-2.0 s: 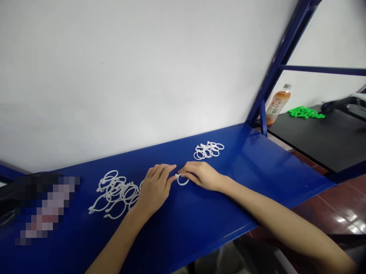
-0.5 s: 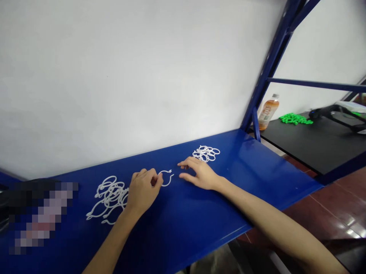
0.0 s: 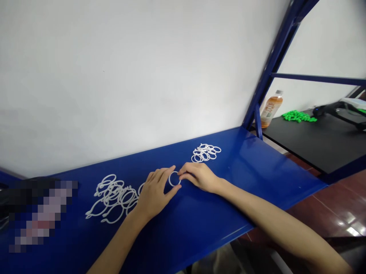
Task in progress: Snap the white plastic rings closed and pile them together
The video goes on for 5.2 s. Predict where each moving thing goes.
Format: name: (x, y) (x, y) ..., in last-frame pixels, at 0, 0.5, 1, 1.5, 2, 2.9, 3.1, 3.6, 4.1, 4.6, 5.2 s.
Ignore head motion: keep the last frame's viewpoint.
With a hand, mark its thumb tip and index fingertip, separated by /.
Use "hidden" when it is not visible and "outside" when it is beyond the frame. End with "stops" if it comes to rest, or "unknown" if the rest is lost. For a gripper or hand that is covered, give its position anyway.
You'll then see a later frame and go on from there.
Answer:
white plastic ring: (174, 179) (177, 185) (201, 143) (204, 144) (203, 146) hidden hidden hidden hidden hidden hidden
white plastic ring: (144, 189) (144, 189) (149, 185) (158, 184) (163, 186) (167, 185) (169, 184) hidden hidden hidden (171, 186)
left hand: (177, 183)/(174, 168) (181, 187)/(178, 180) (147, 184)/(153, 179) (153, 178)/(157, 175) (162, 179)/(164, 177) (169, 186)/(169, 183) (171, 183)/(172, 184) (173, 184)/(174, 182) (171, 184)/(172, 183) (172, 185)/(173, 185) (176, 186)/(176, 179)
right hand: (180, 177)/(179, 176) (180, 178)/(180, 182) (205, 142)/(205, 142) (208, 139)/(209, 143) (206, 142)/(207, 144) (201, 144)/(202, 147) (199, 144)/(200, 146) (177, 180)/(178, 178) (177, 181)/(178, 179) (177, 182)/(177, 181) (177, 187)/(178, 182)

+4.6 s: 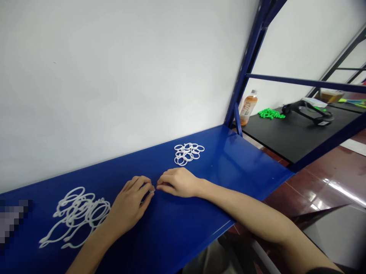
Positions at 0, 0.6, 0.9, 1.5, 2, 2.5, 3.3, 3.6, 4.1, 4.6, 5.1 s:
white plastic ring: hidden (149, 194) (151, 192) (152, 189) (155, 184) (197, 145) hidden hidden hidden hidden hidden
white plastic ring: hidden hidden hidden hidden hidden hidden (158, 189) (160, 186) (164, 179) (162, 186) (161, 186)
white plastic ring: hidden hidden hidden hidden hidden hidden (149, 199) (159, 196) (149, 195) (145, 192) (145, 192)
left hand: (153, 191)/(154, 192) (157, 192)/(157, 184) (157, 192)/(157, 184) (158, 192)/(155, 182) (157, 194)/(155, 176) (114, 213)/(124, 198) (152, 184)/(150, 187) (159, 193)/(157, 185) (149, 187)/(159, 181) (156, 186)/(158, 181) (156, 187)/(158, 186)
right hand: (158, 188)/(159, 186) (157, 193)/(159, 187) (158, 193)/(156, 188) (158, 191)/(155, 184) (161, 181)/(161, 182) (200, 145)/(200, 145) (160, 187)/(160, 176) (161, 182)/(159, 179) (164, 173)/(164, 169) (159, 186)/(159, 177) (161, 185)/(162, 175)

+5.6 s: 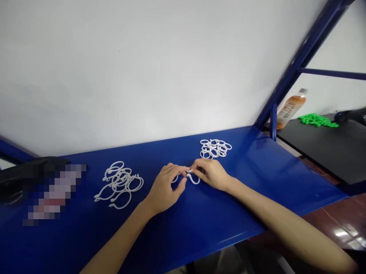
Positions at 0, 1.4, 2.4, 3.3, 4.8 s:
white plastic ring: (194, 178) (214, 145) hidden hidden hidden
white plastic ring: (174, 177) (173, 177) (192, 177) (190, 175) (217, 148)
left hand: (184, 176)/(189, 173) (180, 178)/(180, 166) (186, 177)/(184, 178) (185, 173)/(181, 175) (182, 177)/(183, 171)
right hand: (191, 171)/(192, 173) (214, 148)/(211, 148) (189, 170)/(188, 173) (192, 170)/(187, 168) (214, 150)/(213, 146)

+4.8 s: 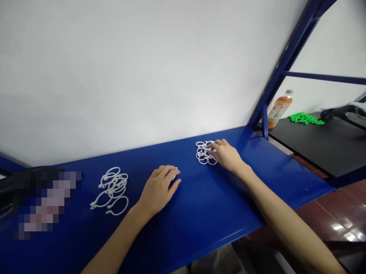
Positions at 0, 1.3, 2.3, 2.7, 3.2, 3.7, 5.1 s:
white plastic ring: hidden (187, 182) (183, 180) (200, 146) (192, 151) stops
white plastic ring: hidden hidden (172, 179) (173, 176) (172, 175) (175, 177) (190, 169)
left hand: (179, 179)/(180, 173) (182, 178)/(179, 179) (173, 172)/(175, 174) (179, 182)/(177, 169) (181, 177)/(172, 170) (180, 173)/(174, 176) (175, 174)/(167, 165)
right hand: (210, 151)/(208, 147) (184, 179)/(182, 180) (185, 174)/(185, 174) (202, 144)/(203, 147) (188, 166)/(188, 166) (182, 183)/(179, 174) (192, 165)/(184, 162)

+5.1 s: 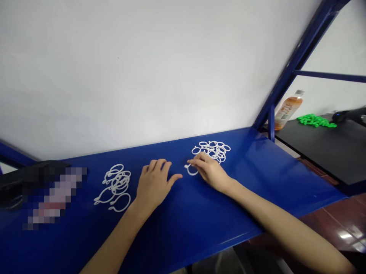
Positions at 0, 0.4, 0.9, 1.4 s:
white plastic ring: (193, 169) (209, 151) hidden hidden
bunch of white plastic rings: (121, 182) (142, 179) (173, 175) (182, 177)
left hand: (177, 174)/(170, 164) (132, 174)/(141, 167) (174, 175)/(182, 166) (186, 185)/(184, 166)
right hand: (194, 165)/(187, 162) (207, 149)/(204, 142) (187, 177)/(183, 172) (190, 174)/(187, 172)

